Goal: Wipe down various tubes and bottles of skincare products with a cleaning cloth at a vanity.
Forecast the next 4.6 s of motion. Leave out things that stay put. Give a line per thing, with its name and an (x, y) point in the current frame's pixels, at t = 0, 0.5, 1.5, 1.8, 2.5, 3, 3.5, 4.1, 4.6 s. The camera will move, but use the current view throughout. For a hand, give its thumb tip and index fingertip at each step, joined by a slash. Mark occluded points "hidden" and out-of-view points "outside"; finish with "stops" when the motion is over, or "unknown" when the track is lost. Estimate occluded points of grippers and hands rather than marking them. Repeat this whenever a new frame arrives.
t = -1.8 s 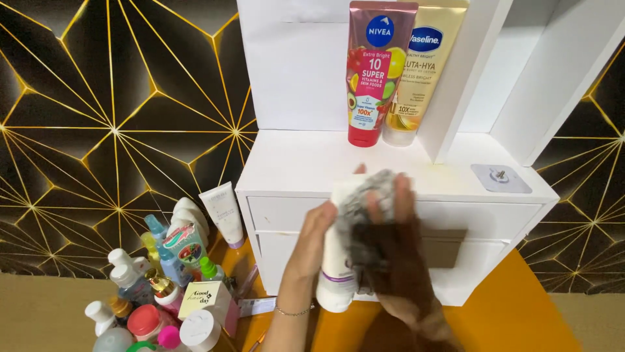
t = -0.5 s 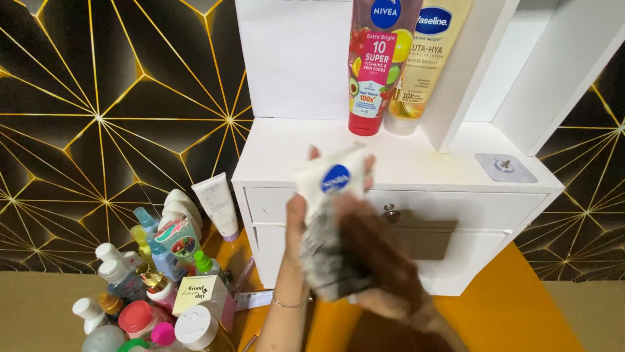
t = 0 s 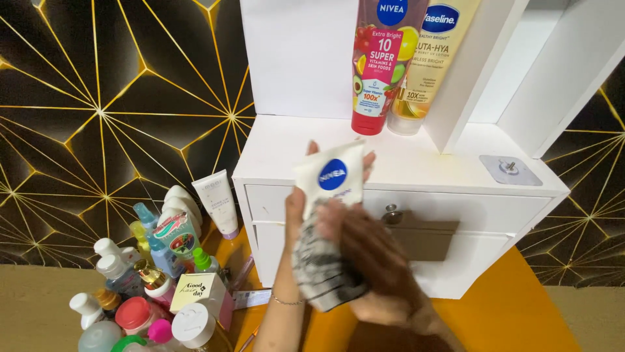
white Nivea lotion tube: (330, 215) (350, 221) (353, 230) (330, 219) (330, 217) (323, 212) (315, 216) (365, 240) (287, 208)
checkered cleaning cloth: (326, 262) (364, 226) (374, 224) (322, 260) (329, 249) (328, 245) (316, 256) (395, 233) (308, 270)
left hand: (297, 186)/(326, 136) (327, 194)/(352, 152) (339, 199)/(376, 187) (287, 179)/(326, 136) (296, 200)/(329, 148) (277, 192)/(292, 144) (273, 199)/(298, 144) (352, 239)/(380, 199) (229, 193)/(241, 139)
right hand: (331, 271)/(327, 223) (360, 233)/(374, 190) (357, 238)/(391, 188) (323, 272)/(319, 224) (329, 255)/(340, 214) (324, 254)/(329, 218) (300, 265)/(308, 241) (370, 249)/(404, 214) (297, 282)/(294, 255)

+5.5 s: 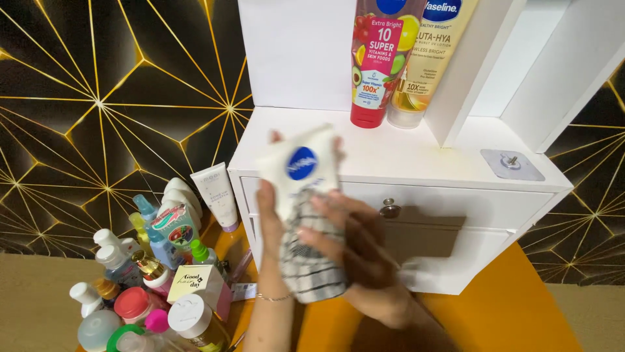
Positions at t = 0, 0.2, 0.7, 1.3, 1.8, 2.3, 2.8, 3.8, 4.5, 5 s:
white Nivea lotion tube: (309, 201) (274, 196) (327, 217) (256, 193) (306, 205) (253, 193) (331, 218) (345, 222) (296, 201) (306, 201)
checkered cleaning cloth: (313, 249) (286, 265) (339, 210) (278, 257) (312, 235) (298, 252) (339, 226) (362, 220) (320, 245) (316, 243)
left hand: (265, 178)/(291, 131) (211, 177)/(224, 128) (302, 194)/(334, 173) (173, 185)/(181, 133) (261, 185)/(288, 135) (177, 191)/(183, 136) (304, 197)/(338, 163) (322, 206)/(356, 176) (237, 194)/(244, 138) (248, 186)/(285, 137)
right hand: (308, 253)/(307, 228) (293, 261)/(267, 249) (335, 212)/(349, 184) (287, 253)/(272, 230) (312, 231)/(317, 198) (289, 260)/(288, 219) (335, 218)/(351, 191) (354, 214)/(375, 185) (308, 262)/(308, 216) (307, 247)/(311, 215)

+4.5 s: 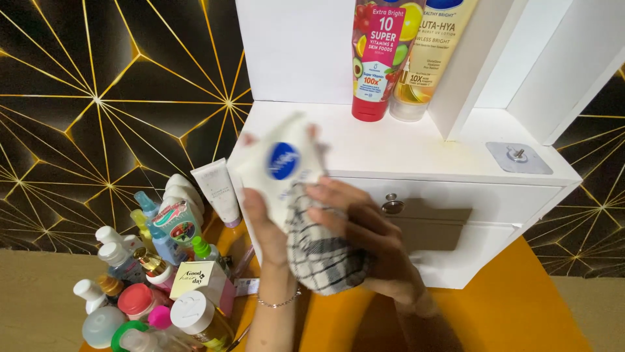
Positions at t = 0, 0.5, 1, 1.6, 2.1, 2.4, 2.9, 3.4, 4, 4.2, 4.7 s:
white Nivea lotion tube: (298, 198) (308, 197) (289, 195) (269, 193) (340, 216) (297, 199) (335, 222) (276, 199) (336, 220) (313, 208) (307, 204)
checkered cleaning cloth: (323, 242) (319, 240) (307, 248) (276, 247) (363, 197) (318, 215) (354, 200) (297, 229) (354, 194) (320, 210) (314, 213)
left hand: (237, 191)/(244, 133) (249, 182)/(286, 131) (227, 176)/(242, 126) (210, 174)/(224, 126) (307, 195)/(341, 162) (241, 184)/(263, 128) (298, 201)/(333, 160) (213, 187)/(234, 130) (310, 198)/(350, 181) (270, 188)/(307, 146) (250, 184)/(279, 129)
right hand: (310, 260)/(310, 213) (310, 244)/(313, 211) (287, 265)/(289, 222) (267, 289)/(268, 224) (347, 224)/(346, 202) (311, 233)/(295, 223) (340, 237)/(330, 221) (298, 257)/(276, 241) (341, 218)/(345, 200) (319, 239)/(313, 215) (308, 244)/(295, 223)

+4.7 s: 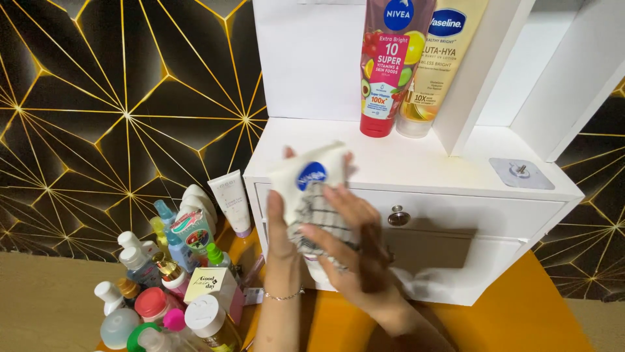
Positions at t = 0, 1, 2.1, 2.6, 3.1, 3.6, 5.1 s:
white Nivea lotion tube: (315, 213) (327, 218) (336, 223) (248, 199) (262, 203) (245, 196) (342, 228)
checkered cleaning cloth: (322, 221) (334, 210) (349, 204) (289, 253) (322, 230) (327, 228) (369, 204)
left hand: (264, 193)/(291, 144) (287, 192)/(319, 149) (308, 201)/(352, 174) (181, 195)/(187, 147) (199, 186)/(193, 142) (185, 201)/(208, 143) (322, 201)/(356, 174)
right hand: (316, 251)/(304, 229) (329, 234)/(324, 209) (343, 221)/(344, 199) (281, 286)/(263, 245) (303, 283)/(322, 204) (323, 248)/(319, 188) (354, 223)/(354, 206)

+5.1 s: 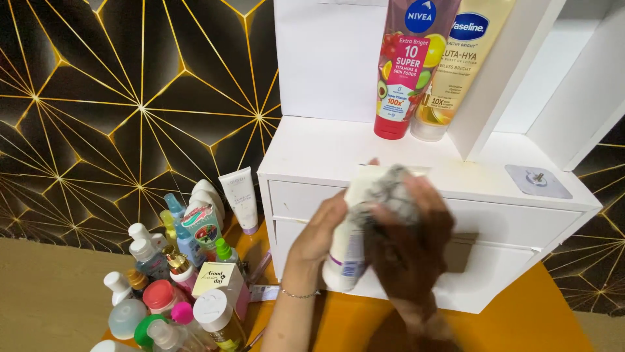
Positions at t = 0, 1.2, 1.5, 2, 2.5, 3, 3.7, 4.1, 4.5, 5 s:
white Nivea lotion tube: (355, 227) (329, 218) (311, 216) (344, 231) (313, 217) (342, 230) (346, 235) (289, 210) (328, 230) (294, 212)
checkered cleaning cloth: (387, 203) (336, 228) (317, 235) (351, 214) (317, 246) (349, 218) (368, 211) (306, 250) (338, 227) (309, 251)
left hand: (338, 198)/(371, 174) (303, 181)/(335, 130) (271, 175)/(306, 129) (318, 179)/(362, 138) (265, 174)/(295, 128) (312, 182)/(352, 136) (321, 194)/(364, 153) (239, 176)/(266, 127) (291, 192)/(327, 143) (245, 180)/(270, 129)
right hand: (369, 222)/(373, 205) (330, 248)/(345, 203) (313, 275)/(308, 219) (342, 235)/(360, 195) (309, 275)/(305, 231) (341, 239)/(360, 195) (348, 229)/(373, 196) (297, 280)/(294, 231) (328, 248)/(338, 210) (294, 275)/(297, 234)

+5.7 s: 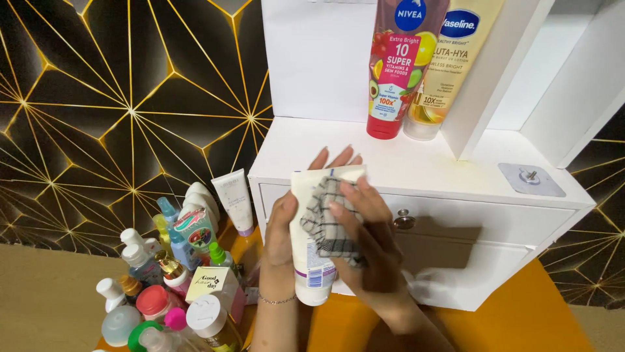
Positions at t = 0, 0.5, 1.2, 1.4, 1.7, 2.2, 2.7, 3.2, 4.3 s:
white Nivea lotion tube: (318, 233) (279, 214) (276, 210) (286, 216) (311, 234) (262, 209) (318, 235) (252, 207) (261, 209)
checkered cleaning cloth: (333, 219) (305, 258) (302, 255) (306, 253) (325, 227) (292, 262) (328, 220) (292, 269) (300, 261)
left hand: (287, 194)/(329, 147) (224, 182)/(244, 133) (220, 182)/(239, 132) (233, 188)/(254, 138) (278, 198)/(313, 152) (202, 184)/(217, 139) (291, 200)/(331, 161) (187, 188)/(197, 141) (200, 187)/(213, 140)
right hand: (330, 246)/(333, 206) (298, 289)/(277, 254) (298, 286)/(278, 249) (299, 281)/(284, 246) (324, 262)/(322, 209) (295, 293)/(268, 251) (337, 251)/(337, 204) (294, 300)/(264, 260) (300, 292)/(274, 245)

